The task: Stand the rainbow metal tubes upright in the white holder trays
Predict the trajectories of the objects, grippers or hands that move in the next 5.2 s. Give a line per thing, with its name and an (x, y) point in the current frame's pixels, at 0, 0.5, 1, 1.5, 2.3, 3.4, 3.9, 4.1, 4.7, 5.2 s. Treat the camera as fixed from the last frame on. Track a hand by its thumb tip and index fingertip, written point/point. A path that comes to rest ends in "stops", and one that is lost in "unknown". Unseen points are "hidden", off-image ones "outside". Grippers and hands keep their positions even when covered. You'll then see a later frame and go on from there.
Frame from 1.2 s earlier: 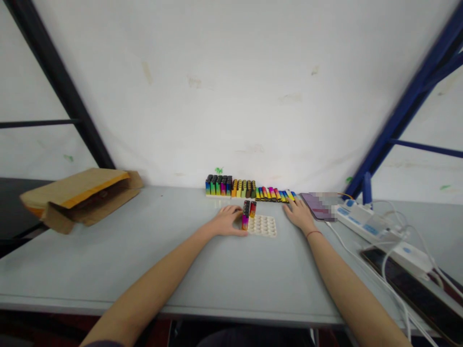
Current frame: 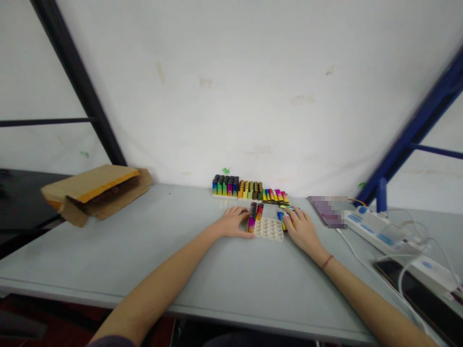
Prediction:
blue-yellow rainbow metal tube: hidden (294, 219) (287, 206) (291, 206) (297, 211) hidden (269, 210) (263, 214) (259, 213) (259, 213)
green-yellow rainbow metal tube: (288, 216) (294, 226) stops
right hand: (284, 218)/(284, 210) (292, 212)/(292, 211) (285, 201)/(285, 199) (285, 199)/(287, 201) (300, 198)/(296, 215) unknown

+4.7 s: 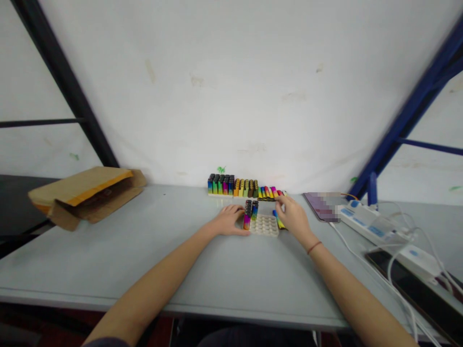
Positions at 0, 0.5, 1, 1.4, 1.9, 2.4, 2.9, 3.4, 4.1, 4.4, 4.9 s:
blue-yellow rainbow metal tube: (279, 220) (279, 219) (276, 212) (282, 208) (287, 207) (290, 207) (289, 208) (276, 210) (257, 213) stops
right hand: (277, 205)/(274, 202) (273, 211)/(277, 216) (275, 208)/(273, 210) (281, 195)/(278, 200) (287, 195)/(287, 212) (292, 196)/(290, 213) (291, 198)/(289, 213) unknown

